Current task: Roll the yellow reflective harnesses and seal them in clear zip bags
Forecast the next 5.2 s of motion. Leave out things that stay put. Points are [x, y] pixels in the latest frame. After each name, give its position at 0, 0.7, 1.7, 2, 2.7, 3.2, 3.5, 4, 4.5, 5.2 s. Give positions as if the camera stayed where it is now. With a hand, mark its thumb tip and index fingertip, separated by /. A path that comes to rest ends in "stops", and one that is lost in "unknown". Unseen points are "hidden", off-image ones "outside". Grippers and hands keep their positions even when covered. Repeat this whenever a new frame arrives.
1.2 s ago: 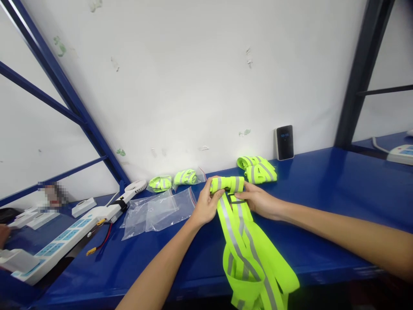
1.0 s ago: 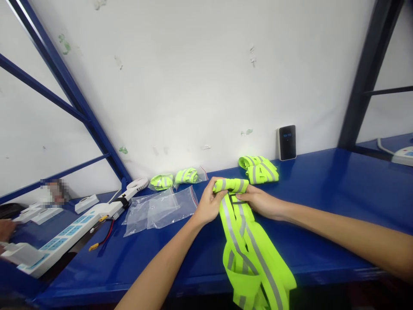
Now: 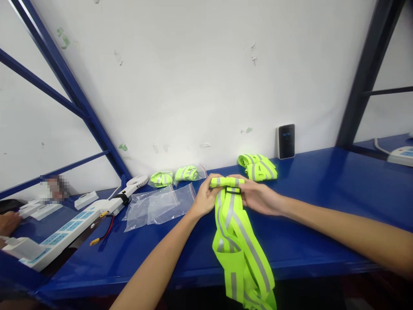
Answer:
yellow reflective harness: [237, 234] [238, 231] [240, 225] [241, 226] [244, 224] [245, 220] [242, 226] [242, 226] [241, 222] [237, 215]
left hand: [224, 185]/[223, 180] [227, 184]/[225, 177] [226, 187]/[220, 178] [226, 189]/[223, 178] [225, 187]/[213, 171] [231, 193]/[220, 172] [232, 192]/[225, 179] [232, 192]/[220, 172] [222, 180]/[220, 174] [213, 175]/[210, 169]
right hand: [236, 184]/[228, 180] [233, 189]/[233, 178] [240, 172]/[227, 174] [235, 178]/[230, 176] [234, 186]/[230, 174] [235, 179]/[232, 169] [232, 182]/[232, 178] [233, 182]/[234, 177] [234, 182]/[233, 170] [234, 185]/[235, 184]

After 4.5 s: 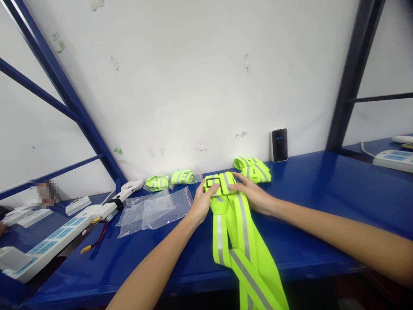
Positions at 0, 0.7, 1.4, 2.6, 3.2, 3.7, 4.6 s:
yellow reflective harness: [236, 226] [232, 218] [235, 217] [234, 217] [231, 217] [235, 215] [227, 202]
left hand: [218, 184]/[216, 178] [209, 179]/[206, 172] [216, 183]/[210, 169] [224, 191]/[221, 179] [228, 192]/[231, 188] [217, 188]/[227, 187] [220, 189]/[217, 177]
right hand: [229, 185]/[228, 173] [229, 188]/[230, 188] [232, 188]/[236, 186] [230, 183]/[228, 178] [230, 187]/[227, 176] [233, 189]/[227, 182] [231, 186]/[226, 180]

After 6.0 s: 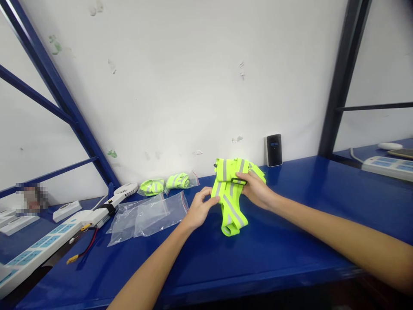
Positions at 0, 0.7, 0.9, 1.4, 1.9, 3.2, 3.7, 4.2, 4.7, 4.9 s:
yellow reflective harness: [230, 188] [231, 188] [230, 188] [228, 190] [229, 190] [227, 204] [225, 207] [226, 196] [210, 184] [211, 184]
left hand: [219, 196]/[220, 198] [218, 198]/[218, 198] [217, 195]/[217, 192] [221, 197]/[216, 194] [225, 199]/[231, 200] [228, 205]/[229, 197] [226, 205]/[227, 199] [224, 200]/[221, 189] [206, 184]/[204, 177] [207, 184]/[205, 177]
right hand: [236, 173]/[232, 169] [236, 173]/[232, 170] [236, 174]/[233, 170] [233, 177]/[231, 173] [232, 178]/[229, 175] [233, 199]/[223, 187] [229, 212]/[221, 179] [227, 204]/[226, 185] [226, 205]/[229, 191] [225, 205]/[227, 190]

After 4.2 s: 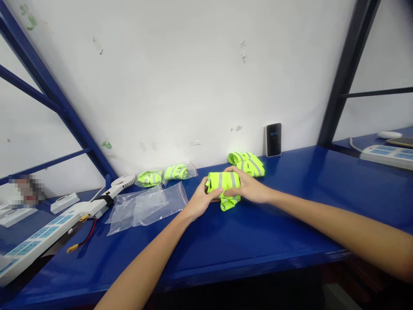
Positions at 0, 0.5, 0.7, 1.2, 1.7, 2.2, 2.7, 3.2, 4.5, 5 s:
yellow reflective harness: [224, 185] [207, 174] [208, 173] [210, 175] [214, 176] [217, 181] [219, 177] [220, 178] [222, 187] [222, 188]
clear zip bag: [159, 205] [159, 205] [159, 205] [159, 205] [159, 205] [159, 205] [159, 205] [159, 205] [186, 204] [189, 205]
left hand: [221, 189]/[218, 178] [203, 173]/[201, 166] [204, 173]/[203, 167] [206, 175]/[204, 169] [213, 179]/[208, 166] [222, 190]/[214, 173] [220, 181]/[212, 172] [210, 178]/[211, 170] [219, 204]/[208, 170] [209, 201]/[211, 198]
right hand: [225, 193]/[223, 175] [223, 194]/[226, 180] [223, 194]/[224, 179] [222, 191]/[216, 192] [223, 186]/[222, 189] [226, 190]/[226, 192] [223, 179]/[225, 163] [221, 182]/[226, 164] [221, 185]/[226, 171] [222, 186]/[225, 173]

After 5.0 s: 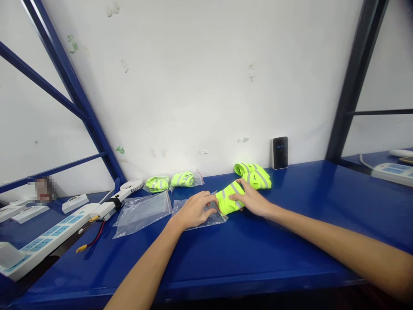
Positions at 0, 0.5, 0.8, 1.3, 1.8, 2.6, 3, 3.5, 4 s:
yellow reflective harness: [230, 198] [231, 197] [229, 192] [228, 195] [228, 196] [220, 201] [218, 200] [220, 204] [201, 207]
clear zip bag: [197, 213] [198, 208] [203, 212] [203, 207] [207, 208] [200, 205] [197, 203] [201, 203] [212, 209]
left hand: [216, 210]/[218, 207] [220, 203]/[227, 202] [224, 202]/[219, 184] [232, 221]/[223, 184] [237, 222]/[226, 183] [223, 216]/[223, 185] [223, 217]/[223, 186] [227, 215]/[229, 188] [231, 216]/[242, 198]
right hand: [230, 195]/[232, 183] [230, 193]/[233, 182] [232, 191]/[234, 178] [230, 193]/[232, 179] [230, 195]/[231, 181] [228, 209]/[225, 187] [227, 210]/[227, 190] [225, 211]/[224, 195] [230, 213]/[220, 214]

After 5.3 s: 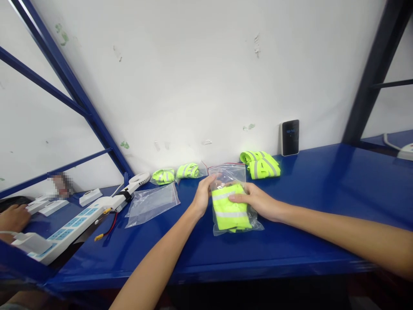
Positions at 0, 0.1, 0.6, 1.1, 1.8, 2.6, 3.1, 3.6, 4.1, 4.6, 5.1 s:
yellow reflective harness: [230, 208] [232, 209] [235, 210] [239, 214] [248, 228] [249, 227] [249, 228] [241, 226] [221, 218] [220, 213] [218, 204]
clear zip bag: [232, 201] [234, 201] [237, 207] [241, 212] [249, 224] [250, 224] [251, 227] [243, 223] [222, 213] [221, 210] [218, 203]
left hand: [214, 175]/[222, 175] [216, 177]/[223, 180] [220, 186]/[224, 185] [222, 197]/[227, 195] [222, 195]/[223, 198] [228, 193]/[230, 195] [231, 195]/[234, 196] [223, 186]/[222, 190] [209, 180]/[207, 185] [213, 186]/[213, 179] [200, 178]/[201, 178]
right hand: [230, 198]/[223, 191] [231, 200]/[225, 195] [238, 181]/[236, 182] [244, 195]/[241, 195] [240, 195]/[241, 198] [239, 193]/[239, 196] [235, 194]/[237, 197] [235, 190]/[239, 195] [239, 186]/[249, 192] [242, 188]/[232, 178] [235, 202]/[219, 194]

